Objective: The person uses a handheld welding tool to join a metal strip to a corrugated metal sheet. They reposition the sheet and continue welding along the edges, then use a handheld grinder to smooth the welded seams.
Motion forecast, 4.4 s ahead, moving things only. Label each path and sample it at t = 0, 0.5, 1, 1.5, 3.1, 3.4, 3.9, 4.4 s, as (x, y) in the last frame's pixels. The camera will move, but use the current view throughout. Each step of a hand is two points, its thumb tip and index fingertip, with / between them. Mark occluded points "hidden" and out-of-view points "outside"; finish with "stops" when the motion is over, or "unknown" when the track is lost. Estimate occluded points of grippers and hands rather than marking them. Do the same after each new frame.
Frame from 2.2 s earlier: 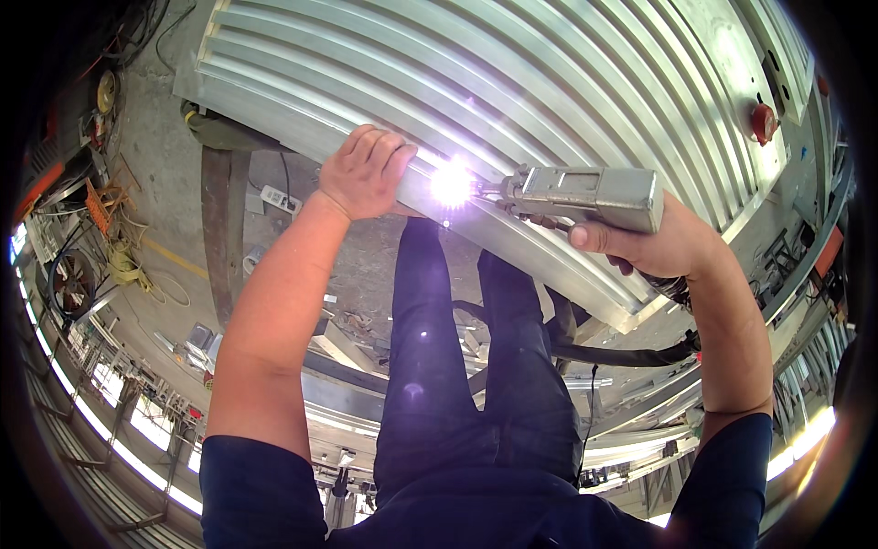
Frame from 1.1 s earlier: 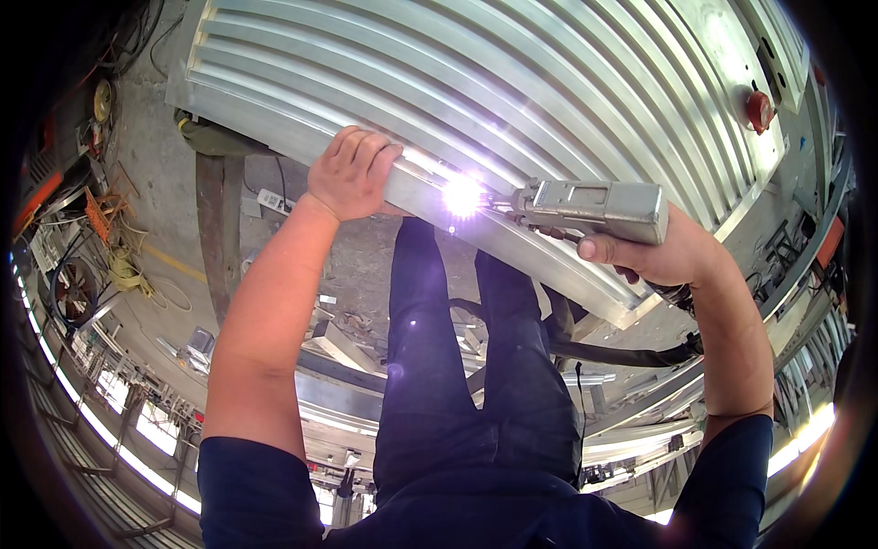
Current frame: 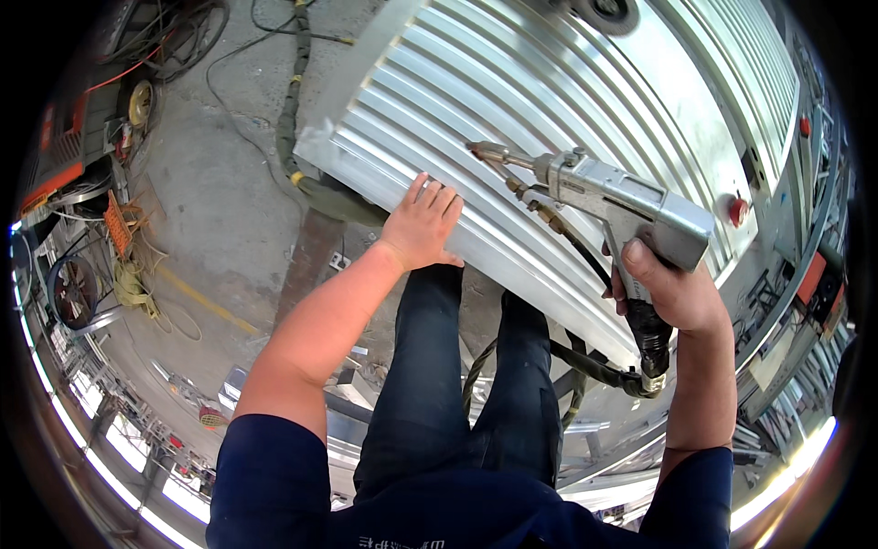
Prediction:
silver handheld laser welding gun: (624, 209) (455, 102) (418, 112) (414, 112) (444, 126) (521, 140) (570, 398) (591, 448)
left hand: (460, 262)/(461, 202) (422, 225)/(418, 180) (415, 206)/(415, 184) (415, 204)/(415, 182) (415, 208)/(433, 193) (418, 213)/(435, 191) (378, 243)/(381, 205) (254, 355)/(238, 347)
right hand: (625, 243)/(609, 239) (441, 126)/(449, 139) (400, 128)/(423, 132) (404, 127)/(408, 132) (437, 144)/(440, 142) (520, 171)/(511, 166) (539, 430)/(554, 400) (555, 480)/(570, 449)

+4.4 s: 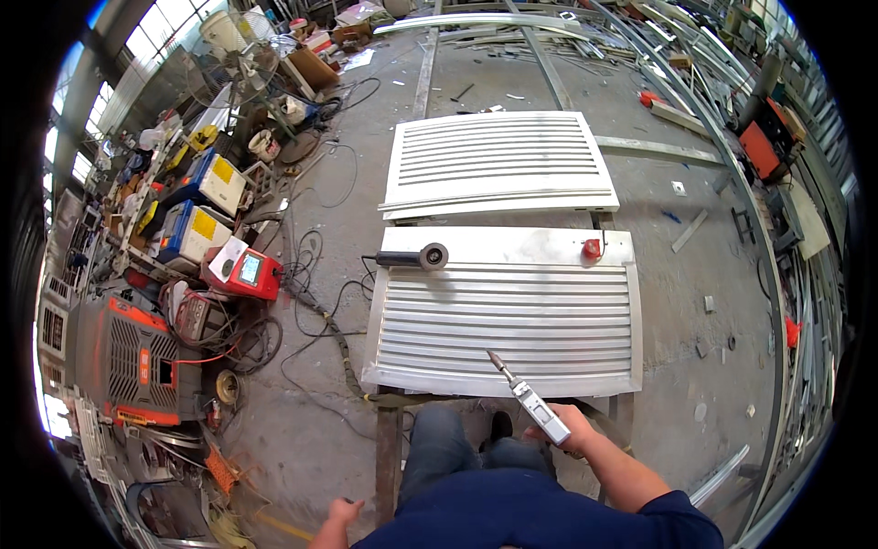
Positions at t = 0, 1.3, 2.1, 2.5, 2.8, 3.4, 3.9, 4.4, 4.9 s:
silver handheld laser welding gun: (538, 410) (321, 402) (269, 365) (280, 322) (278, 293) (322, 298) (435, 305) (470, 305) (460, 299)
left hand: (364, 502)/(352, 505) (257, 476)/(259, 481) (232, 408)/(232, 412) (226, 362)/(226, 365) (224, 311)/(222, 314) (292, 213)/(290, 215) (270, 233)/(265, 232) (248, 255)/(244, 257) (240, 282)/(235, 286)
right hand: (525, 435)/(538, 425) (326, 418)/(342, 427) (276, 379)/(294, 391) (284, 340)/(305, 350) (278, 312)/(303, 327) (324, 312)/(335, 335) (420, 323)/(436, 331) (447, 322)/(468, 328) (414, 268)/(414, 286)

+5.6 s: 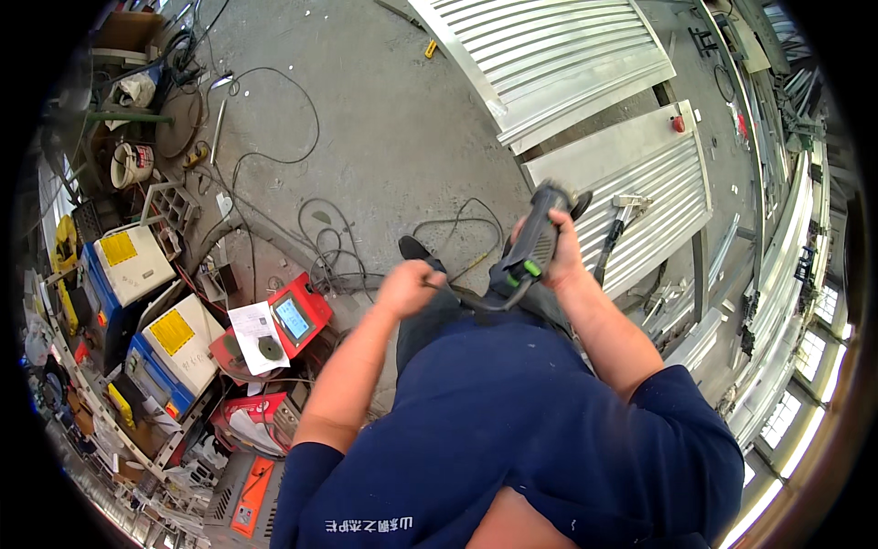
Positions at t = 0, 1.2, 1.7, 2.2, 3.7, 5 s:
black corded angle grinder: (536, 237) outside (197, 63) (168, 149) hidden hidden
right hand: (553, 211)/(524, 219) outside (204, 37)/(208, 57) (181, 117)/(186, 114) (260, 260)/(258, 257) (475, 341)/(466, 341)

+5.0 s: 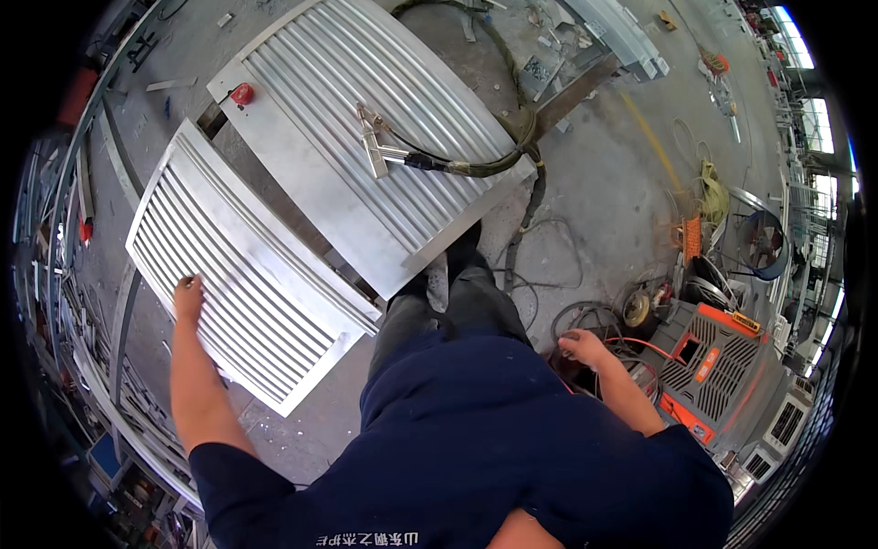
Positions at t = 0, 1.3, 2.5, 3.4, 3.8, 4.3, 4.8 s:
silver handheld laser welding gun: (377, 151) (377, 151) (340, 103) (324, 103) stops
left hand: (195, 282)/(195, 288) (367, 214)/(349, 191) (359, 194)/(355, 193) stops
right hand: (558, 336)/(558, 334) (428, 176)/(432, 153) (356, 131)/(356, 126) (331, 104)/(336, 123) stops

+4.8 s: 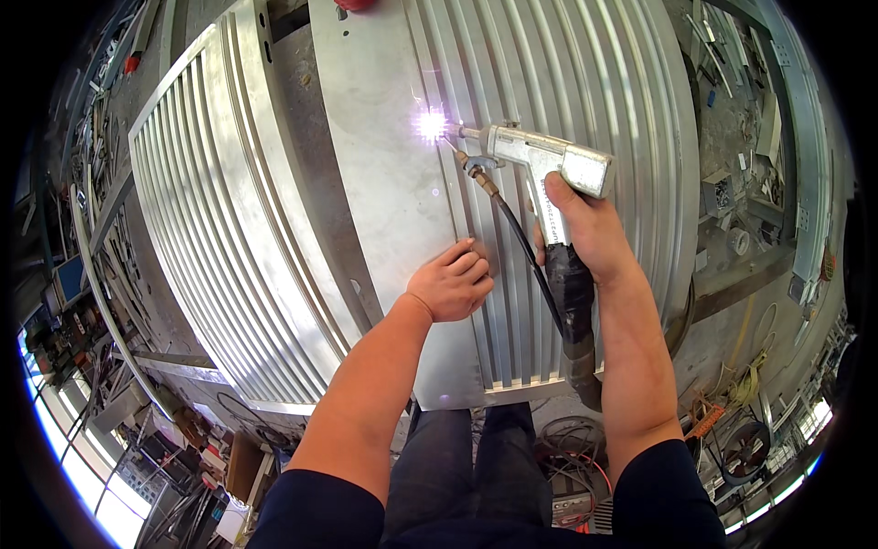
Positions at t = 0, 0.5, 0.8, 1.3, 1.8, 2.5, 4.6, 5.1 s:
silver handheld laser welding gun: (547, 161) (550, 169) (550, 177) (622, 268) (668, 429) (652, 418) (561, 433) (547, 427)
left hand: (481, 288)/(477, 285) (480, 287)/(476, 285) (478, 286)/(476, 284) (479, 285)/(476, 280) (474, 290)/(466, 268) (584, 375)/(555, 354) (464, 341)/(484, 336) (466, 337)/(486, 333)
right hand: (549, 173)/(539, 199) (549, 183)/(541, 211) (549, 188)/(542, 216) (611, 294)/(599, 292) (662, 454)/(651, 416) (658, 432)/(659, 407) (553, 446)/(549, 436) (542, 437)/(537, 429)

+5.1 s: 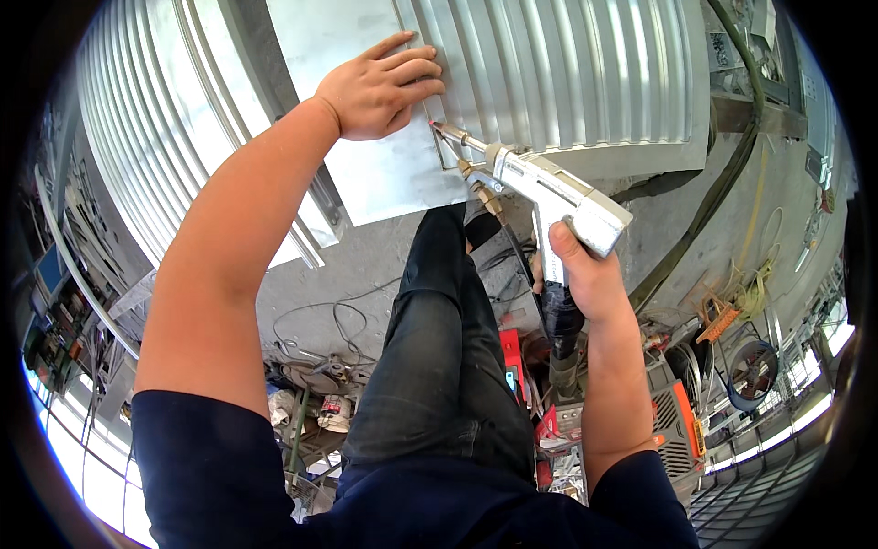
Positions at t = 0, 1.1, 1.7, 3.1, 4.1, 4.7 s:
silver handheld laser welding gun: (560, 196) (561, 209) (585, 228) (750, 9) (535, 74) (521, 81)
left hand: (409, 96)/(438, 86) (412, 101)/(437, 86) (403, 93)/(439, 66) (422, 226)/(424, 225) (497, 171)/(514, 178) (499, 171)/(516, 182)
right hand: (554, 224)/(542, 228) (554, 236)/(544, 232) (579, 257)/(570, 251) (790, 62)/(742, 37) (563, 110)/(554, 98) (539, 106)/(537, 97)

